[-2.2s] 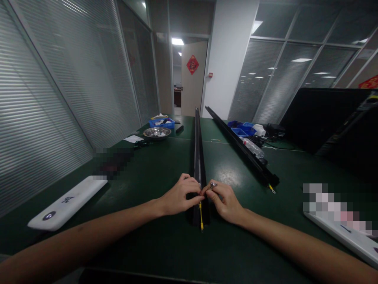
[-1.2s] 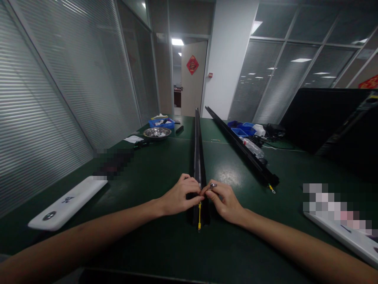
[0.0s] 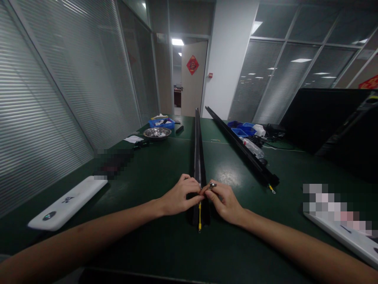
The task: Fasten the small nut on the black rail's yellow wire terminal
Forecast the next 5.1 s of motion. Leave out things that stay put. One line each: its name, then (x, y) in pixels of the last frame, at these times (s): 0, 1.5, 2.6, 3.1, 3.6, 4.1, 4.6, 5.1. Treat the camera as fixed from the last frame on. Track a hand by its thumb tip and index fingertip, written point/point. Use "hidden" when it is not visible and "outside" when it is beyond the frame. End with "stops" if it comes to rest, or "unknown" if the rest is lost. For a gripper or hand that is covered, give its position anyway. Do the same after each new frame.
left hand: (150, 200)/(149, 202) (151, 199)/(146, 202) (150, 199)/(150, 201) (149, 199)/(151, 200) (149, 198)/(151, 199) (149, 196)/(149, 196) (146, 186)/(149, 189) (143, 180)/(144, 186)
right hand: (153, 191)/(147, 198) (153, 190)/(147, 199) (176, 229)/(176, 219) unknown

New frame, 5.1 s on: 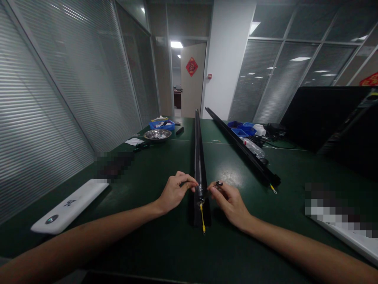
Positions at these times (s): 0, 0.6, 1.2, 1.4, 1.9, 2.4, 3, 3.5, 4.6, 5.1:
left hand: (143, 182)/(145, 187) (148, 192)/(152, 192) (151, 201)/(154, 202) (151, 202)/(154, 203) (150, 199)/(154, 200) stops
right hand: (159, 189)/(155, 193) (157, 190)/(152, 196) (151, 189)/(146, 185) (151, 185)/(148, 185) (165, 181)/(160, 186) (162, 183)/(159, 184) (160, 184)/(157, 185) (157, 182)/(147, 179) unknown

